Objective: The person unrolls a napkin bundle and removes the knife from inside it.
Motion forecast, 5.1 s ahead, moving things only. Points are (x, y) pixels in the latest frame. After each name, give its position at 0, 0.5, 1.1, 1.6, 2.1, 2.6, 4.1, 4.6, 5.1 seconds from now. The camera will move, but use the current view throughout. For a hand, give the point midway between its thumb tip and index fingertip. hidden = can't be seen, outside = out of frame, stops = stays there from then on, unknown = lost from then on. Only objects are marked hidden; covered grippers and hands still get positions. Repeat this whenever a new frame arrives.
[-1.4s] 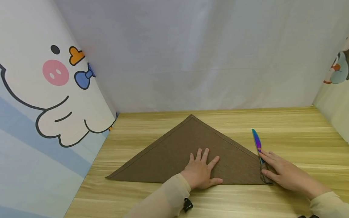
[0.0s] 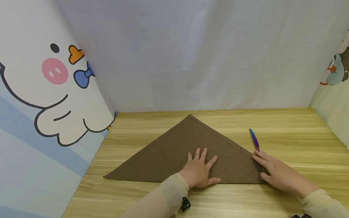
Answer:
iridescent table knife: (258, 150) (259, 151) (259, 153) (259, 154) (259, 154) (259, 154) (257, 153) stops
right hand: (248, 160) (251, 161) (255, 162) (259, 168) (269, 173) (276, 176) (254, 160) (257, 161) (261, 164)

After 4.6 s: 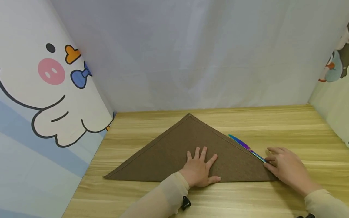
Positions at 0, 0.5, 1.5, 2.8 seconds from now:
iridescent table knife: (252, 153) (254, 153) (256, 143) (252, 136)
right hand: (256, 159) (261, 162) (266, 147) (262, 140)

